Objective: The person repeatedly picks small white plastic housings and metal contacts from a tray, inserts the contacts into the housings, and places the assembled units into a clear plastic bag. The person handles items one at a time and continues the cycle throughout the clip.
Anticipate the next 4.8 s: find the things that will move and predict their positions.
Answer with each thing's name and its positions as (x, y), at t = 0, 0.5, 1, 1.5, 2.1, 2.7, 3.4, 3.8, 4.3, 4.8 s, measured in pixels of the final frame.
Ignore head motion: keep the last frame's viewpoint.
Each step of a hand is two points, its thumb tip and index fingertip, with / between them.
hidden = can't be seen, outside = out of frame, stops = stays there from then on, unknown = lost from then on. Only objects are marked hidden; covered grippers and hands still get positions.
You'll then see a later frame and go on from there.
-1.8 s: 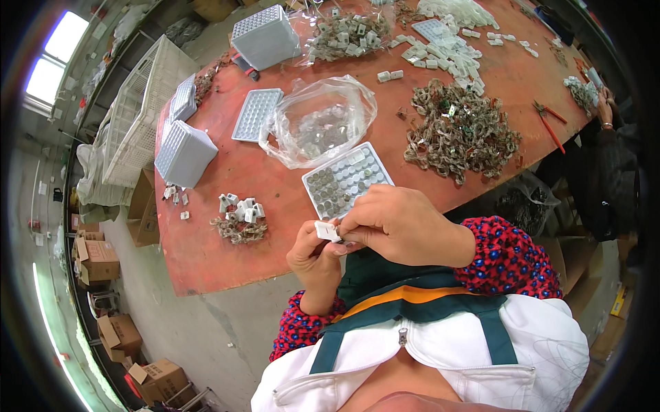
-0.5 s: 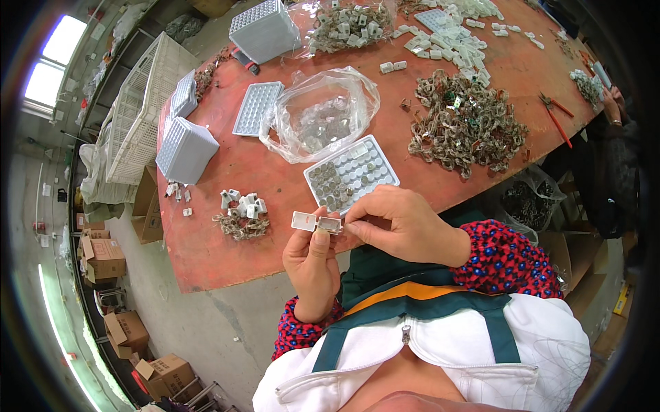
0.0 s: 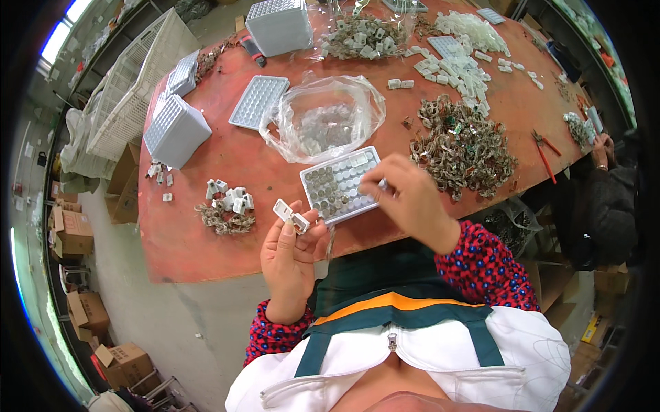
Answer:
white plastic housing with LED wire: (291, 216) (335, 206) (337, 208) (337, 210) (327, 217) (332, 213) (337, 212) (334, 213) (340, 217) (337, 235)
left hand: (284, 224)/(293, 205) (338, 226)/(334, 203) (340, 230)/(335, 206) (339, 228)/(334, 206) (329, 233)/(324, 213) (334, 231)/(329, 209) (340, 234)/(331, 209) (333, 228)/(330, 210) (346, 229)/(339, 201) (339, 245)/(331, 216)
right hand: (365, 192)/(365, 180) (363, 212)/(356, 202) (352, 231)/(351, 223) (368, 188)/(366, 177) (349, 218)/(350, 212) (356, 222)/(348, 210) (352, 230)/(348, 220) (350, 182)/(352, 162) (347, 218)/(342, 205) (353, 248)/(340, 233)

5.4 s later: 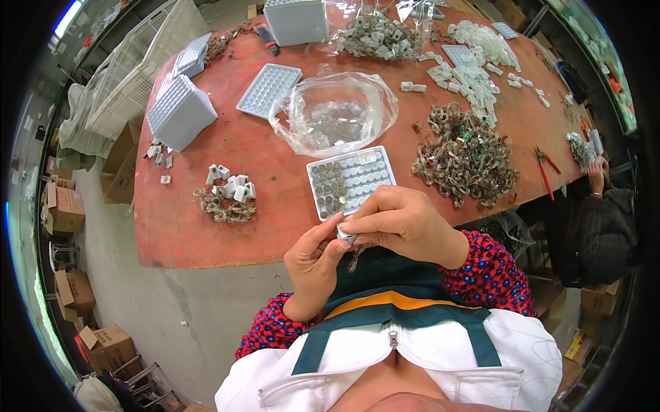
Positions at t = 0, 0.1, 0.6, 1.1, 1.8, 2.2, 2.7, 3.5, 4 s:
white plastic housing with LED wire: (345, 233) (345, 234) (341, 235) (340, 236) (343, 240) (344, 238) (344, 233) (344, 230) (315, 227)
left hand: (343, 240)/(338, 212) (341, 240)/(338, 214) (333, 240)/(334, 218) (328, 244)/(338, 226) (342, 244)/(338, 224) (338, 243)/(338, 225) (339, 240)/(340, 223) (335, 241)/(335, 210) (309, 232)/(315, 210)
right hand: (357, 240)/(348, 227) (357, 241)/(347, 229) (355, 246)/(350, 234) (350, 245)/(347, 233) (353, 243)/(351, 233) (356, 243)/(353, 232) (354, 239)/(352, 224) (357, 243)/(358, 231) (372, 170)/(367, 158)

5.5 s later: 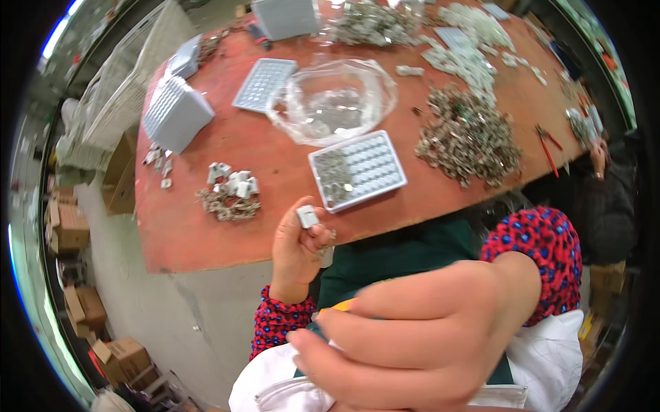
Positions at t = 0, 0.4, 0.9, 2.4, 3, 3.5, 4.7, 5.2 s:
white plastic housing with LED wire: (307, 216) (305, 216) (313, 210) (333, 201) (364, 214) (368, 218) hidden hidden
white hinged plastic housing: (409, 71) (409, 71) (409, 71) (409, 71) (409, 71) (409, 71) (395, 221) (362, 207)
left hand: (284, 212)/(305, 197) (283, 213)/(302, 195) (289, 206)/(310, 191) (309, 199)/(329, 183) (347, 216)/(359, 193) (350, 220)/(361, 197) (382, 202)/(399, 208) (362, 215)/(371, 197)
right hand: (339, 369)/(320, 344) (387, 352)/(393, 335) (346, 120)/(342, 117) (349, 98)/(344, 98) (381, 216)/(382, 204) (386, 219)/(382, 207) (409, 188)/(396, 179) (428, 79)/(417, 73)

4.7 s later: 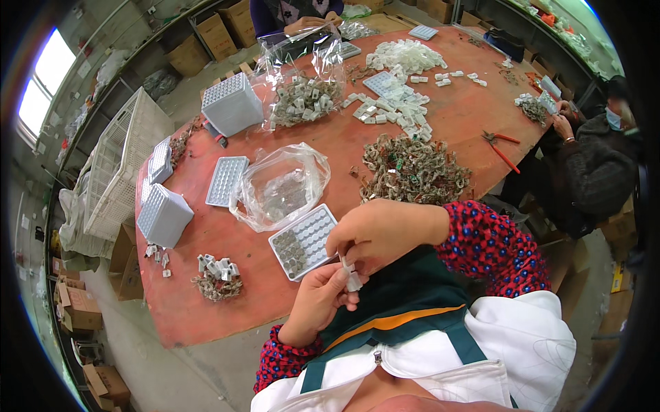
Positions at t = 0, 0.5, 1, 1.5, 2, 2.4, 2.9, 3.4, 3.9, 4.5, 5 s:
white hinged plastic housing: (351, 276) (321, 271) (330, 276) (329, 289) (319, 293) (324, 293) (326, 284) (319, 282) stops
coiled LED wire with contact board: hidden (345, 164) (351, 222) (355, 291) (353, 314) (364, 310) (367, 308) (360, 306) (363, 303) (361, 309) hidden
left hand: (334, 264)/(354, 264) (321, 278)/(327, 260) (334, 285)/(333, 263) (338, 294)/(329, 273) (332, 299)/(315, 281) (337, 299)/(320, 284) (339, 295)/(325, 283) (324, 293)/(319, 278) (322, 292)/(317, 277) (316, 297)/(320, 280) (312, 293)/(319, 275)
right hand: (351, 248)/(339, 242) (348, 145)/(340, 141) (353, 277)/(346, 270) (354, 283)/(345, 276) (347, 293)/(340, 287) (350, 293)/(342, 287) (346, 290)/(341, 286) (349, 294)/(333, 284) (344, 293)/(331, 284) stops

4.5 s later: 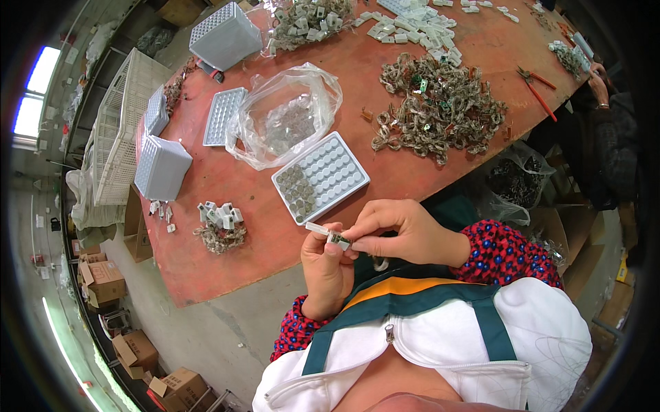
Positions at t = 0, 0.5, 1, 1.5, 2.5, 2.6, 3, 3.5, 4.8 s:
coiled LED wire with contact board: (379, 263) hidden hidden hidden (387, 261) (382, 261) (376, 258) (369, 254) hidden
left hand: (327, 246)/(332, 224) (323, 241)/(331, 218) (332, 237)/(327, 213) (334, 241)/(330, 216) (348, 249)/(331, 229) (347, 248)/(331, 230) (348, 248)/(335, 234) (331, 235)/(325, 214) (337, 239)/(328, 220)
right hand: (360, 247)/(345, 237) (358, 245)/(343, 235) (361, 238)/(361, 228) (361, 240)/(358, 229) (358, 238)/(356, 232) (357, 239)/(355, 232) (359, 243)/(354, 236) (360, 241)/(359, 230) (360, 234)/(362, 228)

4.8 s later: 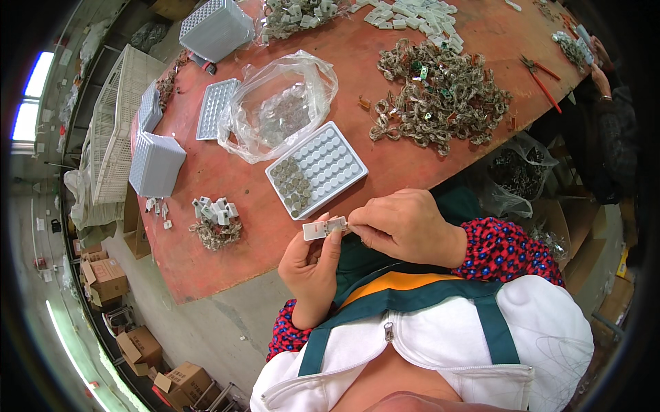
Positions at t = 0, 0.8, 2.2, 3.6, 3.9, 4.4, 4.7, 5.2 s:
white hinged plastic housing: (325, 228) (326, 228) (325, 229) (328, 231) (324, 226) (304, 210) (312, 192) (307, 198)
coiled LED wire with contact board: hidden hidden (372, 253) (371, 249) (360, 248) (327, 253) (327, 243) (322, 245)
left hand: (335, 234)/(325, 214) (331, 234)/(332, 216) (331, 233)/(328, 214) (335, 236)/(332, 217) (326, 230)/(327, 211) (300, 224)/(304, 205) (317, 215)/(307, 191) (310, 217)/(303, 194)
right hand: (358, 229)/(360, 223) (358, 229)/(359, 227) (357, 229)/(355, 225) (358, 232)/(354, 226) (353, 235)/(349, 227) (319, 179)/(309, 175) (328, 199)/(319, 191) (321, 194)/(315, 184)

